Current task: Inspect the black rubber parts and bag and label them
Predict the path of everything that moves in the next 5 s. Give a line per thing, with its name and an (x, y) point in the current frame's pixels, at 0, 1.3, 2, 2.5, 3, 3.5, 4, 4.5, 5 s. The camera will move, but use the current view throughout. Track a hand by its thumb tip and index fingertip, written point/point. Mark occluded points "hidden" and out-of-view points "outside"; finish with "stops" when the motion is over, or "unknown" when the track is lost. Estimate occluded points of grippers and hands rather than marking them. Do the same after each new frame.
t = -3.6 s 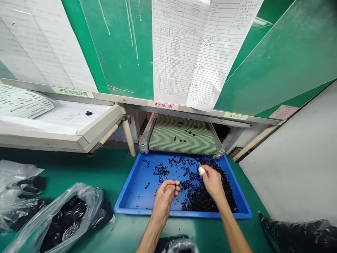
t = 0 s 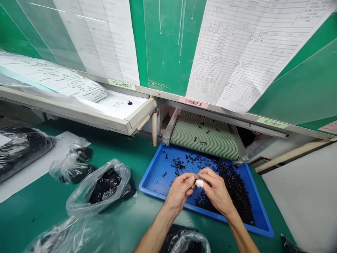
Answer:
slim white trimming knife: hidden (235, 224) (227, 216) (241, 225) (234, 221) (205, 183) hidden hidden hidden
small black rubber part: (195, 179) (197, 192) (199, 192) (201, 193) (198, 191) (193, 182) hidden hidden hidden
small black rubber part: hidden hidden hidden hidden hidden hidden (211, 124) (186, 160) (190, 173)
left hand: (196, 176)/(199, 177) (202, 196)/(198, 190) (201, 196)/(197, 190) (205, 197)/(202, 191) (202, 194)/(201, 189) (195, 184)/(194, 182) (187, 171)/(187, 179) (181, 162)/(184, 167) (190, 174)/(190, 170)
right hand: (201, 179)/(193, 179) (215, 205)/(204, 196) (215, 207)/(204, 195) (218, 210)/(205, 197) (212, 204)/(202, 192) (205, 186)/(198, 188) (211, 126)/(209, 130) (193, 158)/(184, 157) (205, 182)/(194, 171)

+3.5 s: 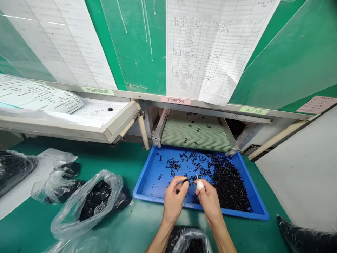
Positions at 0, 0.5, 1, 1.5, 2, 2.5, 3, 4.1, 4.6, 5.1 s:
slim white trimming knife: (198, 179) hidden hidden hidden (218, 194) (219, 195) hidden hidden hidden (230, 218)
small black rubber part: hidden (198, 120) (177, 160) (181, 172) (184, 174) (185, 174) (181, 172) hidden hidden hidden
small black rubber part: hidden hidden hidden hidden hidden hidden hidden (186, 147) (190, 184) (191, 186)
left hand: (188, 182)/(186, 180) (179, 171)/(180, 179) (171, 163)/(176, 167) (181, 173)/(182, 169) (185, 176)/(184, 171) (185, 176)/(184, 172) (183, 172)/(182, 171) (177, 170)/(180, 171) (190, 184)/(192, 180) (190, 185)/(193, 183)
right hand: (197, 183)/(192, 186) (199, 122)/(198, 127) (183, 157)/(175, 157) (197, 179)/(185, 170) (197, 182)/(189, 174) (197, 184)/(189, 176) (192, 178)/(185, 177) (193, 147)/(187, 146) (206, 192)/(191, 179) (209, 199)/(199, 189)

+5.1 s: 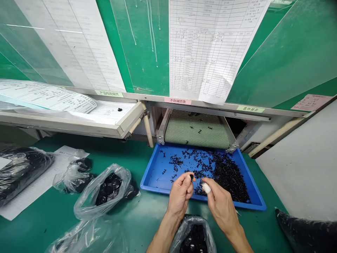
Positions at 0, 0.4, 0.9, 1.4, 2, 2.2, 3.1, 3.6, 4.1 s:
clear plastic bag full of black parts: (308, 233) (308, 233) (308, 233) (308, 233) (308, 233) (308, 233) (308, 233) (322, 241) outside
slim white trimming knife: (226, 203) (224, 198) (219, 203) (210, 180) (203, 162) (217, 197) outside stops
small black rubber part: (192, 176) (191, 178) (191, 179) (182, 170) (179, 176) (191, 211) hidden hidden hidden
left hand: (191, 175)/(194, 175) (190, 178)/(194, 177) (192, 178)/(194, 177) (182, 169)/(184, 171) (180, 173)/(182, 174) (191, 202)/(195, 210) unknown
right hand: (209, 188)/(200, 180) (204, 188)/(194, 182) (201, 189)/(193, 184) (203, 160)/(199, 163) (208, 167)/(202, 164) (224, 200)/(218, 197) outside outside unknown

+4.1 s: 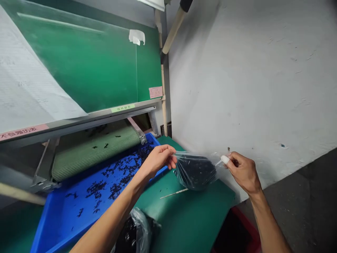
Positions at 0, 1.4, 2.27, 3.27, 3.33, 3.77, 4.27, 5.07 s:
clear plastic bag full of black parts: (196, 171) outside outside outside outside outside (205, 252) outside
left hand: (174, 153)/(177, 154) outside (161, 250)/outside outside outside outside outside outside
right hand: (224, 160)/(229, 168) outside (225, 251)/outside outside outside outside outside unknown

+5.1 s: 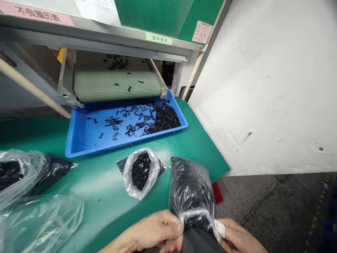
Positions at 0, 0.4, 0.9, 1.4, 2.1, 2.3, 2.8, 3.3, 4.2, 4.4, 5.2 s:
clear plastic bag full of black parts: (192, 193) (194, 180) (194, 175) (187, 170) (203, 171) (205, 172) (212, 171) (211, 169) (211, 168) (212, 167) (217, 172)
left hand: (188, 224)/(179, 250) (205, 194)/(209, 210) (211, 185)/(216, 195) (221, 171)/(226, 181) (213, 175)/(224, 173) (226, 169)/(231, 165) (221, 164)/(230, 162) (228, 161)/(229, 158) (221, 162)/(223, 166) (225, 174)/(225, 169) (227, 159)/(215, 170)

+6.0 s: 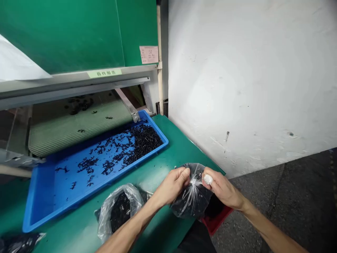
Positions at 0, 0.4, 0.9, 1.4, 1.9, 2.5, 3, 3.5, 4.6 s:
clear plastic bag full of black parts: (192, 193) (194, 207) (181, 195) (178, 196) (182, 203) (184, 200) (187, 204) (193, 204) (193, 201)
left hand: (191, 171)/(186, 187) (200, 179)/(193, 194) (201, 185)/(200, 202) (204, 203)/(202, 212) (199, 206)/(207, 211) (196, 202)/(198, 204) (200, 189)/(201, 189) (201, 192)/(204, 190) (195, 193)/(200, 188)
right hand: (205, 178)/(208, 189) (208, 187)/(202, 198) unknown

